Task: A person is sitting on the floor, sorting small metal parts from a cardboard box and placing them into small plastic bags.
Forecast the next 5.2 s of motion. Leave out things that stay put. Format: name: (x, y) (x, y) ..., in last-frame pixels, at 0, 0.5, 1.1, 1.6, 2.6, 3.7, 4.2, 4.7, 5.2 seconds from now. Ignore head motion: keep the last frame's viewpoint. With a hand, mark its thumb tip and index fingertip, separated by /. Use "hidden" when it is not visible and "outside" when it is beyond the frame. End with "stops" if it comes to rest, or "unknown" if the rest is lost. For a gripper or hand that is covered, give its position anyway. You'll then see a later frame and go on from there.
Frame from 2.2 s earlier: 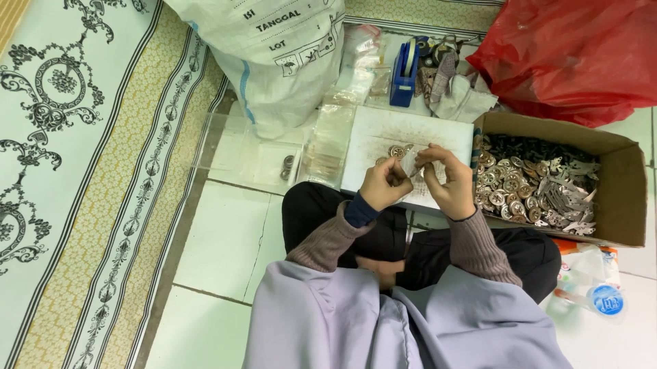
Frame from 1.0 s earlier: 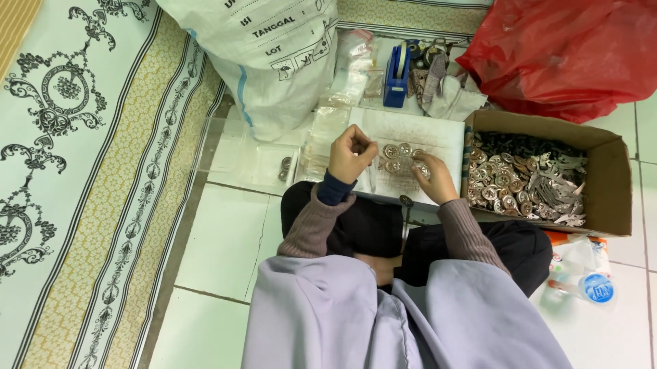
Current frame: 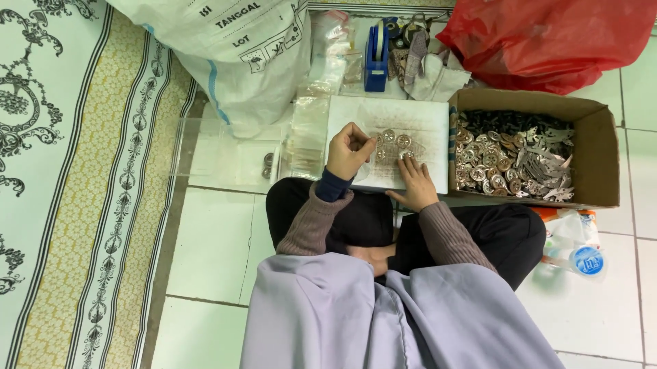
small clear plastic bag: (364, 164) (370, 164) (382, 153) (395, 144) (360, 148) (383, 140) (377, 134) (353, 133) (338, 129)
round metal disc: (407, 156) (410, 171) (400, 151) (400, 139) hidden hidden hidden hidden hidden
round metal disc: (379, 156) (379, 156) (379, 156) (379, 156) (379, 156) hidden hidden (364, 150) (369, 170)
left hand: (372, 141)/(367, 143) (379, 142)/(375, 144) (393, 162)/(389, 160) (399, 145)/(394, 148) (354, 126)/(358, 124) (377, 138)/(374, 144) (373, 136)/(373, 138) (339, 118)/(340, 120) (336, 116)/(338, 117)
right hand: (387, 193)/(399, 159) (416, 173)/(414, 168) (404, 155)/(414, 140) (406, 153)/(405, 138) (414, 134)/(415, 122) (406, 145)/(414, 133) (388, 141)/(383, 124) (360, 164)/(365, 144) (368, 186)/(364, 169)

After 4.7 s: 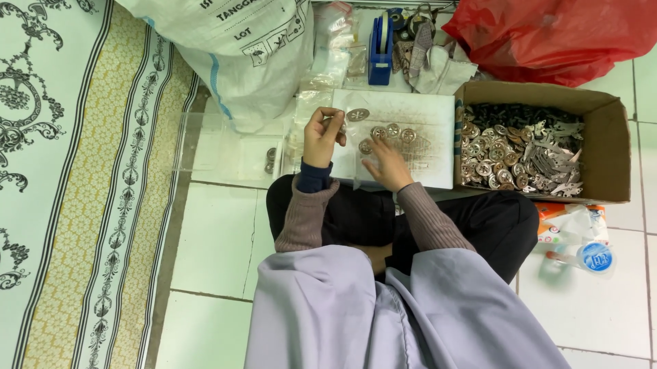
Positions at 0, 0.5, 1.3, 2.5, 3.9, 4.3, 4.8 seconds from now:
small clear plastic bag: (354, 128) (339, 125) (382, 136) (361, 114) (394, 138) (400, 127) (396, 139)
round metal disc: (365, 147) (371, 166) (387, 130) hidden hidden hidden hidden
round metal disc: hidden hidden (402, 165) (398, 161) (418, 125) (412, 124) (404, 124)
left hand: (340, 114)/(341, 115) (337, 111)/(339, 112) (377, 131)/(375, 131) (348, 98)/(352, 99) (392, 123)/(394, 122) (390, 119)/(391, 117) (395, 126)/(396, 124)
right hand: (362, 161)/(367, 140) (370, 182)/(366, 166) (398, 126)/(390, 126) (395, 176)/(390, 161) (419, 128)/(417, 124) (429, 123)/(433, 103) (417, 122)/(413, 115)

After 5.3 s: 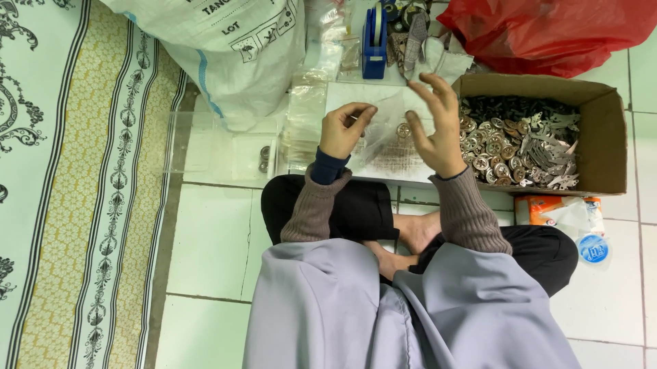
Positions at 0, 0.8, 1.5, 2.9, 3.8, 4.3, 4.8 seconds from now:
small clear plastic bag: (378, 128) (374, 131) (391, 152) (373, 130) (384, 138) (366, 127) (375, 133)
round metal disc: (403, 130) (393, 167) (416, 142) hidden hidden hidden hidden
round metal disc: (390, 122) (390, 122) hidden (394, 172) hidden hidden hidden
left hand: (373, 111)/(374, 109) (372, 111)/(373, 112) (403, 137)/(407, 134) (365, 119)/(367, 120) (374, 122)/(375, 122) (361, 118)/(363, 120) (369, 122)/(370, 122)
right hand: (409, 107)/(406, 81) (394, 180)/(387, 171) (429, 135)/(424, 137) (396, 180)/(392, 177) (422, 117)/(416, 107) (365, 164)/(373, 133) (390, 180)/(387, 175)

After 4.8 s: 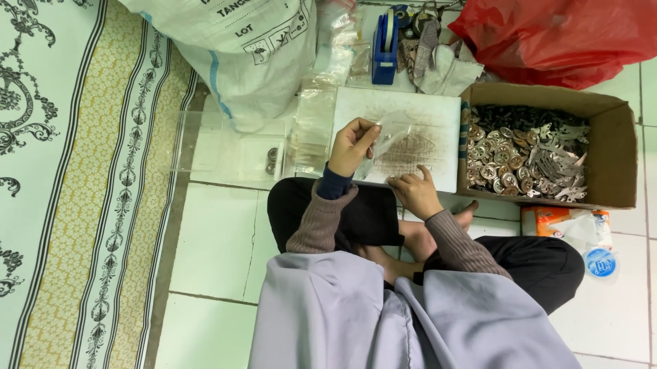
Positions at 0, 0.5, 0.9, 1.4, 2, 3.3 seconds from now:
small clear plastic bag: (384, 140) (389, 147) (385, 138) (373, 132) (390, 138) (418, 163)
round metal disc: hidden hidden hidden (383, 150) (431, 147) hidden
left hand: (378, 129)/(379, 129) (390, 135)/(391, 134) (374, 126)/(378, 127) (364, 120)/(367, 121) (382, 131)/(384, 130) (405, 168)/(406, 159)
right hand: (395, 187)/(393, 182) (415, 134)/(407, 133) (419, 120)/(414, 106) (372, 181)/(380, 150) (441, 147)/(434, 143) (438, 149)/(431, 149)

